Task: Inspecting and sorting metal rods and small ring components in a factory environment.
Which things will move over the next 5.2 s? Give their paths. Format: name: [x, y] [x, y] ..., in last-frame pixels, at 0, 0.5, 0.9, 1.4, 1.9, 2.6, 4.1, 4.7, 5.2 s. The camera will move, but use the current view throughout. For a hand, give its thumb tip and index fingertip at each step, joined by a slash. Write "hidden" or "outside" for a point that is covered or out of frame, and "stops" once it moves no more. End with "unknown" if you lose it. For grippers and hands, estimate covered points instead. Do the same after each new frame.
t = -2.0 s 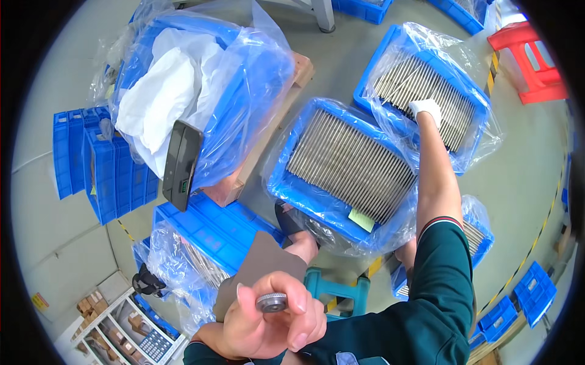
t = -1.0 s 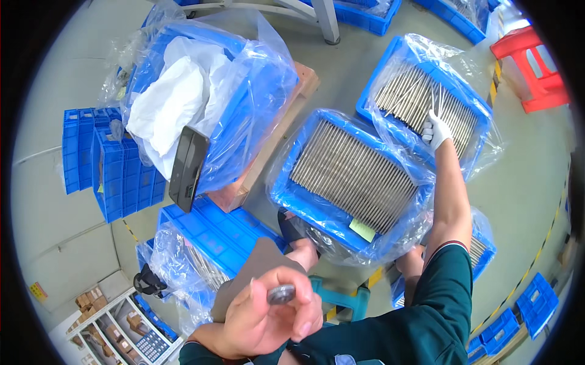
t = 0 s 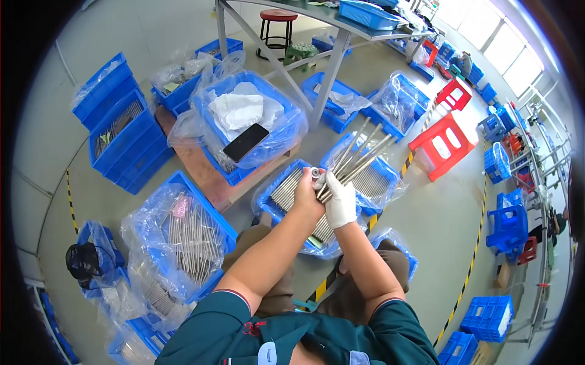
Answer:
small metal ring gauge: [315, 172] [295, 161] [300, 156] [308, 157] [321, 163] [339, 181] [337, 180] [317, 158] [322, 155]
bundle of metal rods: [352, 160] [352, 176] [349, 180] [350, 182] [353, 182] [354, 183] [353, 182] [344, 192] [336, 197]
left hand: [305, 168]/[319, 172] [286, 154]/[303, 159] [291, 147]/[306, 155] [300, 146]/[314, 155] [319, 160]/[324, 167] [338, 177]/[342, 182] [338, 178]/[344, 178] [310, 153]/[322, 158] [318, 156]/[323, 154]
right hand: [330, 172]/[326, 175] [341, 203]/[339, 201] [351, 200]/[349, 203] [352, 204]/[352, 203] [356, 203]/[356, 201] [356, 201]/[354, 197] [355, 207]/[352, 200] [356, 205]/[350, 207] [348, 213]/[344, 219]

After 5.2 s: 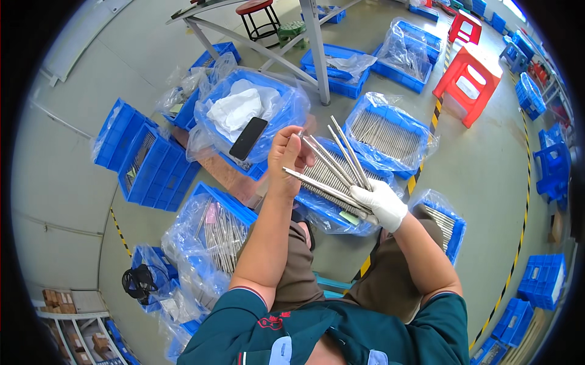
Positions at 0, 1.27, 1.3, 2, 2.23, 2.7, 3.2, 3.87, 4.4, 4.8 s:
small metal ring gauge: [301, 134] [336, 161] [336, 161] [313, 146] [314, 148] [314, 148] [312, 148] [310, 156] [330, 163] [333, 162]
left hand: [294, 137]/[304, 131] [333, 167]/[338, 155] [332, 166]/[338, 154] [308, 145]/[315, 140] [309, 150]/[317, 140] [305, 148]/[316, 141] [303, 151]/[315, 141] [304, 158]/[316, 146] [325, 167]/[333, 155] [331, 165]/[336, 155]
right hand: [353, 188]/[353, 195] [361, 179]/[359, 183] [360, 178]/[358, 182] [353, 186]/[352, 190] [354, 186]/[352, 190] [353, 187]/[351, 193] [353, 188]/[350, 195] [350, 190]/[350, 202] [353, 188]/[351, 198] [352, 185]/[351, 195]

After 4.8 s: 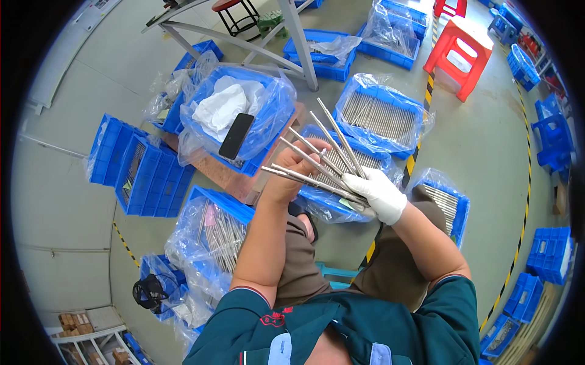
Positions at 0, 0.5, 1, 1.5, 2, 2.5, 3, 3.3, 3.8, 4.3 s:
small metal ring gauge: [323, 153] [287, 130] [321, 151] [242, 124] [289, 136] [302, 138] [327, 147] [328, 148] hidden hidden
bundle of metal rods: [324, 163] [317, 183] [321, 178] [325, 177] [325, 172] [329, 171] [336, 168] [337, 169] [325, 171] [348, 138]
left hand: [320, 157]/[326, 145] [275, 129]/[292, 125] [314, 154]/[324, 143] [235, 126]/[247, 124] [284, 130]/[292, 136] [298, 135]/[306, 138] [322, 144]/[330, 146] [323, 149]/[331, 152] [284, 127]/[291, 133] [274, 135]/[288, 139]
right hand: [346, 175]/[346, 185] [338, 193]/[343, 207] [344, 187]/[347, 203] [343, 187]/[353, 185] [345, 181]/[355, 179] [346, 180]/[356, 178] [346, 177]/[358, 176] [345, 180]/[356, 178] [340, 181]/[352, 180] [359, 156]/[354, 169]

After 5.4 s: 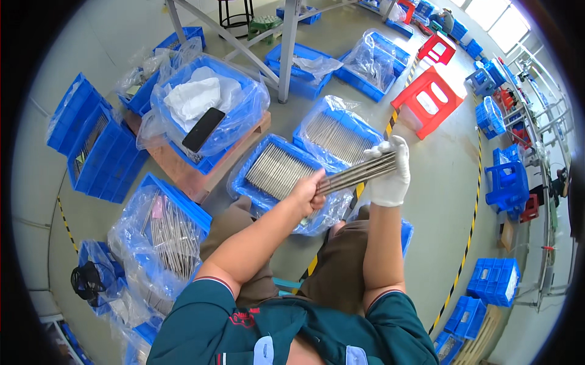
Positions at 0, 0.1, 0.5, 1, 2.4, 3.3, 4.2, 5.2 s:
small metal ring gauge: hidden hidden hidden hidden [269, 131] [304, 153] [270, 130] [298, 154]
bundle of metal rods: [358, 173] [353, 172] [301, 192] [282, 194] [326, 151] [325, 147] [310, 156] [312, 156]
left hand: [322, 169]/[325, 183] [312, 156]/[313, 168] [286, 144]/[281, 154] [288, 139]/[285, 148] [263, 126]/[280, 129] [300, 153]/[308, 146] [264, 130]/[273, 126] [294, 158]/[300, 147]
right hand: [404, 148]/[395, 140] [408, 150]/[395, 150] [326, 195]/[314, 215] [291, 214]/[290, 229] [328, 176]/[327, 175] [328, 168]/[330, 167] [321, 181]/[318, 180] [320, 179]/[317, 180]

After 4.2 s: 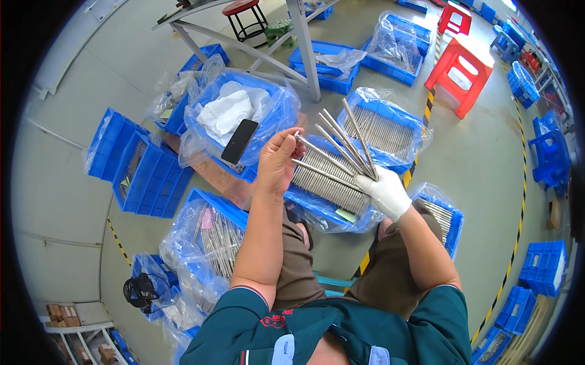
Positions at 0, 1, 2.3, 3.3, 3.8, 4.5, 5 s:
small metal ring gauge: [297, 135] [328, 155] [329, 160] [289, 138] [324, 163] [291, 137] [325, 162]
bundle of metal rods: [343, 155] [343, 155] [338, 167] [326, 175] [330, 173] [320, 184] [324, 186]
left hand: [290, 137]/[299, 130] [324, 160]/[330, 148] [324, 163]/[330, 153] [275, 137]/[295, 131] [318, 162]/[329, 151] [280, 138]/[297, 131] [318, 165]/[331, 155]
right hand: [356, 179]/[355, 177] [354, 178]/[352, 179] [350, 187]/[344, 188] [343, 185]/[343, 201] [347, 183]/[348, 204] [339, 198]/[341, 218] [342, 194]/[339, 213]

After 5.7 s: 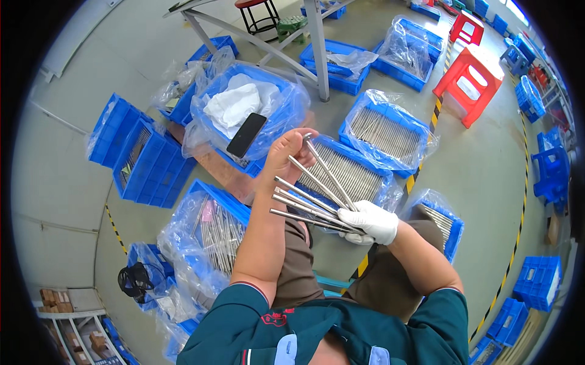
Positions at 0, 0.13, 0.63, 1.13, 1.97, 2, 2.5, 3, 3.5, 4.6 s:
small metal ring gauge: [307, 137] [312, 140] [342, 172] [339, 174] hidden hidden hidden hidden hidden hidden
bundle of metal rods: [320, 199] [321, 198] [331, 198] [333, 198] [336, 201] [337, 203] [339, 174] hidden hidden hidden
left hand: [295, 134]/[315, 134] [301, 137]/[319, 136] [334, 172]/[352, 166] [328, 171]/[346, 169] [287, 133]/[302, 135] [298, 137]/[311, 140] [362, 172]/[378, 177] [368, 170]/[386, 177] [355, 172]/[370, 179] [351, 176]/[365, 179]
right hand: [340, 212]/[346, 230] [341, 209]/[346, 229] [349, 210]/[352, 232] [354, 214]/[355, 239] [327, 213]/[327, 216] [326, 210]/[325, 212] [331, 180]/[328, 183] [369, 180]/[367, 185] [343, 174]/[349, 174] [307, 192]/[310, 193]

